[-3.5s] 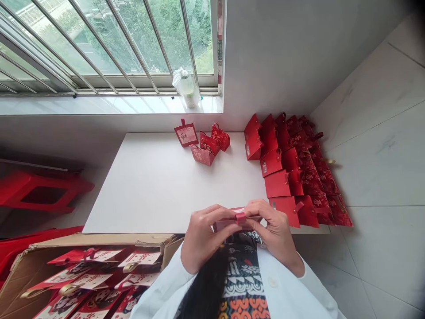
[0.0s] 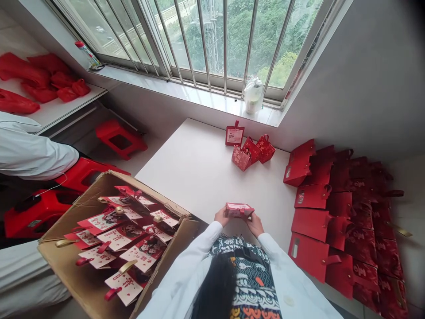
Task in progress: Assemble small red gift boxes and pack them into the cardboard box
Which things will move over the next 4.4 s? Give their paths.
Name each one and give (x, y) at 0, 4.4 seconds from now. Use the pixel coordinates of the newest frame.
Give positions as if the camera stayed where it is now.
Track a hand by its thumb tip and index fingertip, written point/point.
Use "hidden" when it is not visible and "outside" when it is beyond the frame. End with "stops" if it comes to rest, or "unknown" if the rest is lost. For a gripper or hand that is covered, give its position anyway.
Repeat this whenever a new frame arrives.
red gift box with pink label and loop: (234, 136) (225, 122)
left hand: (233, 212)/(232, 208) (225, 118)/(223, 119)

